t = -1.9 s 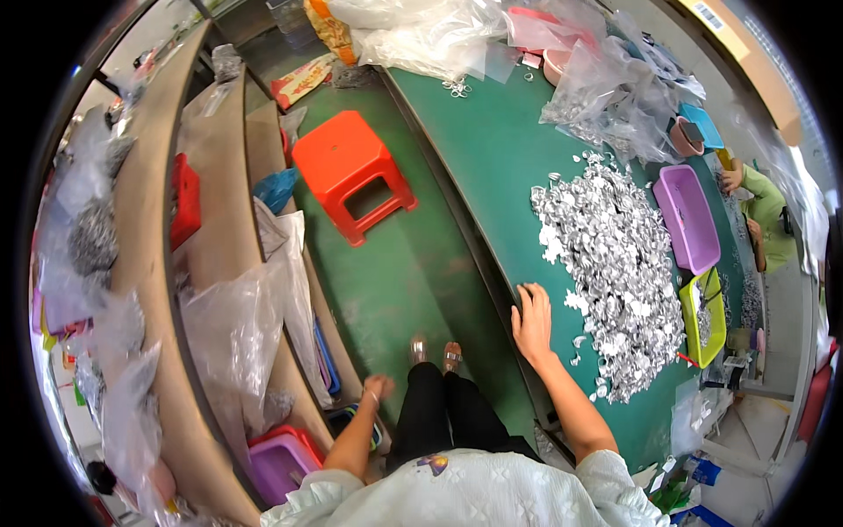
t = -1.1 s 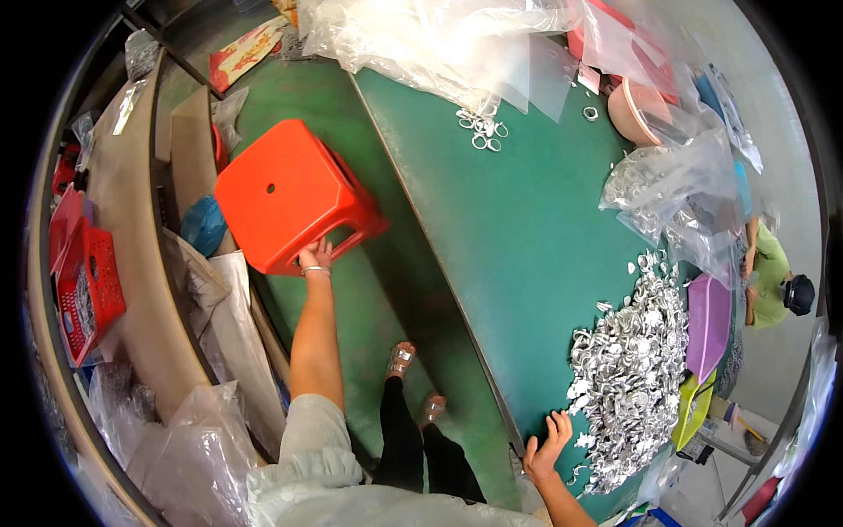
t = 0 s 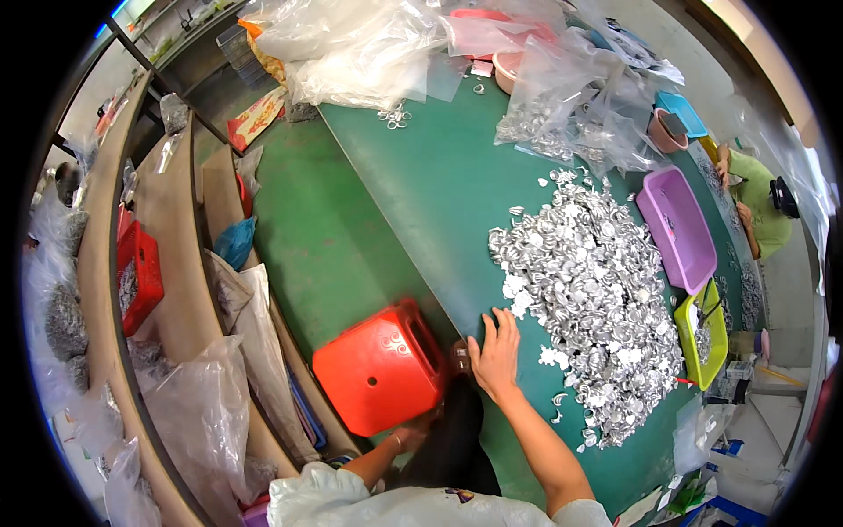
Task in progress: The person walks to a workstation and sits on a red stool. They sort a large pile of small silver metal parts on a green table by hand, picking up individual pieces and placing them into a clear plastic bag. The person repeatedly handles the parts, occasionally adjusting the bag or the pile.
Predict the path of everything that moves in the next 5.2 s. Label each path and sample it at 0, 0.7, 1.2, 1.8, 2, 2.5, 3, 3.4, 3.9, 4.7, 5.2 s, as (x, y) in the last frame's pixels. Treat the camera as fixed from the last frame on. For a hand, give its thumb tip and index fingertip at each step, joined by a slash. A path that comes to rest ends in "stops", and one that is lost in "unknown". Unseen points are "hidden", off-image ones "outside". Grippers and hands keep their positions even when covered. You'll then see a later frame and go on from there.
red plastic stool: (379, 370) (368, 360) (372, 327) (363, 334) (363, 334) (363, 334) (363, 334) hidden hidden hidden hidden
small silver metal piece: hidden hidden hidden hidden hidden hidden hidden hidden (495, 246) (481, 267) hidden
left hand: (411, 418)/(414, 416) (397, 359)/(392, 339) (367, 378)/(374, 368) (381, 304)/(389, 290) (414, 300)/(423, 295) (399, 115)/(402, 113) (398, 117)/(395, 110) (403, 99)/(401, 95) (489, 250)/(499, 236) (470, 263)/(476, 261) (458, 197)/(468, 182)
right hand: (471, 340)/(487, 317) (462, 348)/(481, 321) (465, 364)/(481, 338) (484, 351)/(499, 331) (497, 359)/(516, 342) (507, 354)/(530, 345) (498, 353)/(522, 345) (498, 350)/(519, 343) (552, 398)/(564, 394) (576, 396)/(586, 394) (561, 380)/(568, 377)

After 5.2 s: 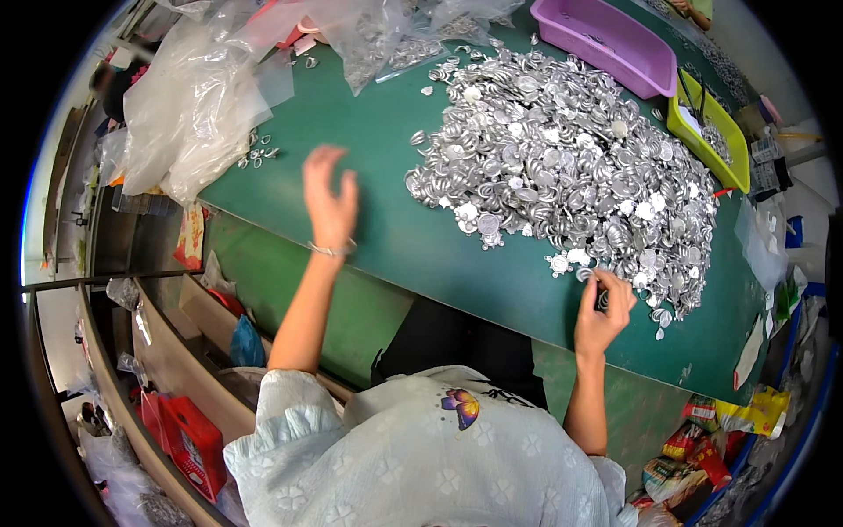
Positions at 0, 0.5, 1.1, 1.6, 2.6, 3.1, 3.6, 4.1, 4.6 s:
round silver metal disc: hidden hidden (521, 258) (519, 264) (514, 277) (535, 276) hidden hidden hidden
round silver metal disc: hidden hidden hidden hidden hidden (579, 284) (555, 299) (520, 301) (527, 291)
left hand: (351, 175)/(346, 154) (509, 200)/(521, 190) (511, 264)/(519, 246) (524, 246)/(537, 230) (523, 243)/(531, 221) (534, 266)/(555, 256) (535, 283)/(553, 292) (513, 296)/(522, 288) (519, 296)/(528, 279)
right hand: (591, 279)/(597, 272) (584, 265)/(596, 246) (586, 284)/(589, 275) (564, 255)/(575, 225) (595, 286)/(597, 277) (588, 292)/(586, 270) (561, 307)/(565, 288) (541, 279)/(550, 258) (602, 273)/(609, 261)

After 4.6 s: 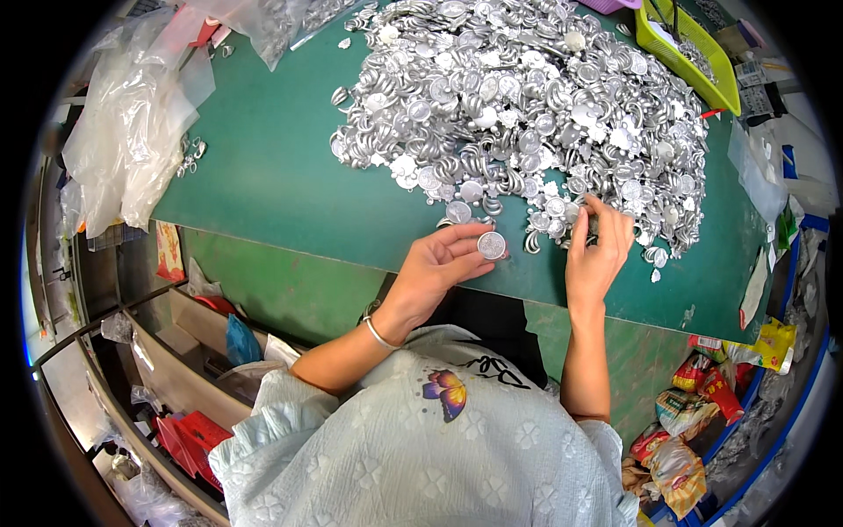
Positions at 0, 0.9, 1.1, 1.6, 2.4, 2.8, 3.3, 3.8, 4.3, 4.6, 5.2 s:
round silver metal disc: (491, 245) (473, 242) (453, 229) hidden hidden hidden hidden hidden hidden hidden hidden
left hand: (482, 252)/(491, 230) (482, 245)/(497, 228) (461, 229)/(474, 212) (499, 141)/(520, 115) (516, 166)/(535, 140) (480, 189)/(505, 161) (525, 166)/(533, 133) (500, 185)/(510, 171) (481, 190)/(499, 158) (481, 191)/(502, 155) (491, 188)/(508, 157)
right hand: (580, 213)/(587, 199) (508, 220)/(524, 180) (522, 244)/(507, 207) (581, 146)/(613, 110) (538, 179)/(550, 141) (532, 209)/(534, 181) (530, 198)/(557, 156) (529, 214)/(548, 182) (523, 220)/(542, 181) (528, 222)/(544, 187) (550, 196)/(572, 179)

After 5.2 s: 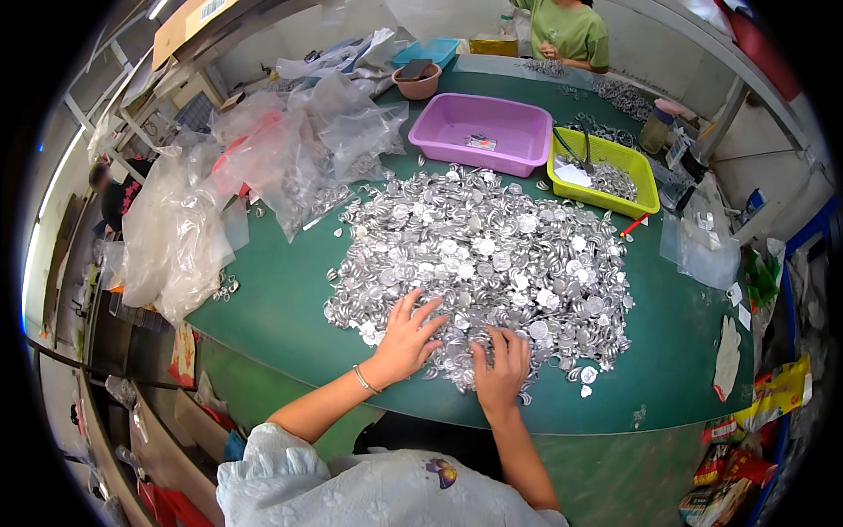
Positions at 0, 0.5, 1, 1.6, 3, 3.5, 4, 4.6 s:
large frosted plastic bag: hidden hidden (444, 38) (444, 38) (468, 137) (460, 153) (459, 152) (437, 150)
left hand: (435, 343)/(444, 319) (445, 353)/(463, 328) (417, 361)/(445, 344) (405, 266)/(401, 232) (427, 169)/(424, 137) (398, 184)/(397, 175) (403, 183)/(399, 154) (387, 176)/(390, 130)
right hand: (475, 344)/(491, 329) (501, 347)/(516, 340) (521, 346)/(531, 342) (514, 352)/(523, 340) (509, 353)/(515, 341) stops

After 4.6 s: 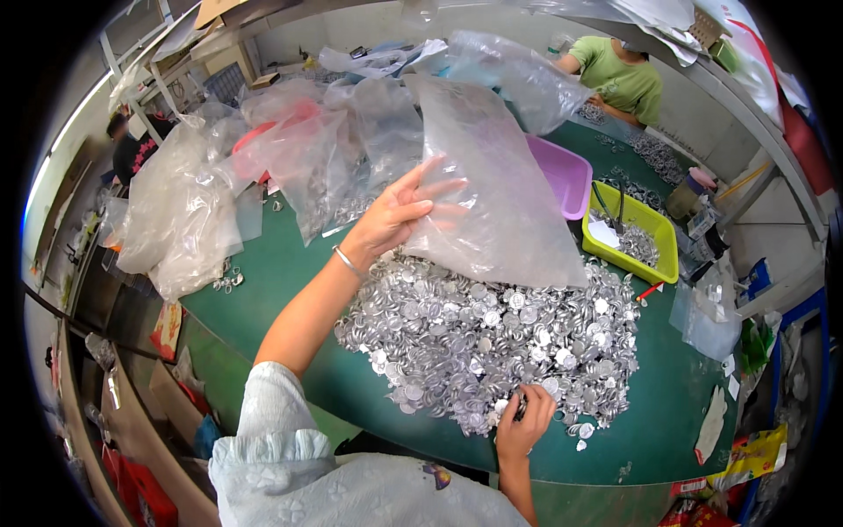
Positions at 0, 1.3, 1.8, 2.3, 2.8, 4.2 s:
large frosted plastic bag: (490, 191) (378, 149) (299, 142) (176, 238) (127, 401) (122, 397)
crinkled clear plastic bag: (516, 76) (516, 76) (516, 76) (516, 76) (564, 139) (510, 288)
left hand: (434, 208)/(442, 157) (317, 200)/(295, 170) (238, 222)/(208, 195) (158, 305)/(129, 288) (108, 383)/(87, 380) (130, 368)/(103, 344)
right hand: (517, 396)/(523, 387) (516, 396)/(524, 387) (516, 394)/(523, 384) (558, 315)/(575, 288) (652, 154)/(640, 165) (689, 243)/(668, 231)

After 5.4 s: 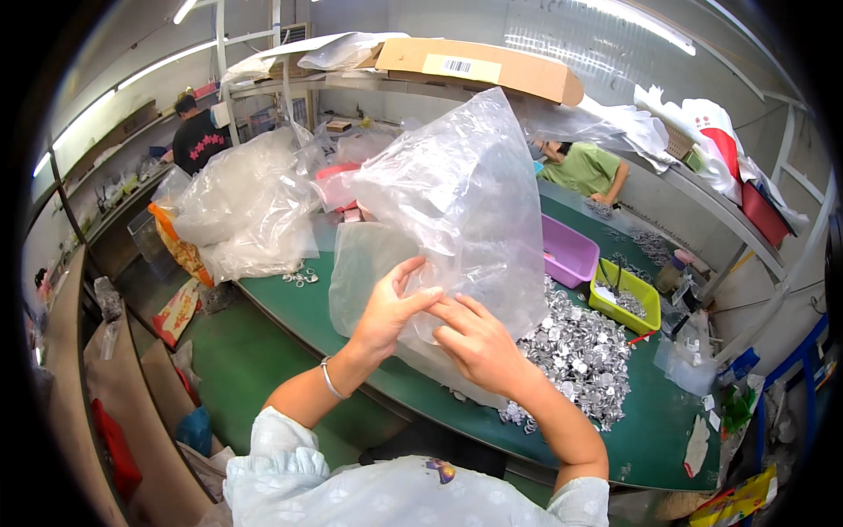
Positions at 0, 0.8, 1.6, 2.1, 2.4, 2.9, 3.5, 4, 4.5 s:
large frosted plastic bag: (395, 310) (306, 141) (359, 262) (369, 242) (375, 245) (336, 181) (324, 198) (319, 193) (303, 203)
crinkled clear plastic bag: (458, 204) (293, 49) (354, 166) (389, 143) (343, 158) (327, 114) (280, 167) (289, 154) (273, 169)
left hand: (432, 288)/(421, 260) (265, 96)/(272, 77) (302, 201)/(318, 199) (363, 257)/(349, 237) (331, 199)/(345, 195) (293, 130)/(301, 128) (274, 188)/(279, 189) (264, 167)/(264, 158) (257, 186)/(255, 176)
right hand: (442, 346)/(445, 338) (446, 345)/(443, 309) (353, 289)/(384, 209) (375, 232)/(380, 211) (339, 238)/(335, 199) (418, 391)/(413, 359) (437, 435)/(445, 416) stops

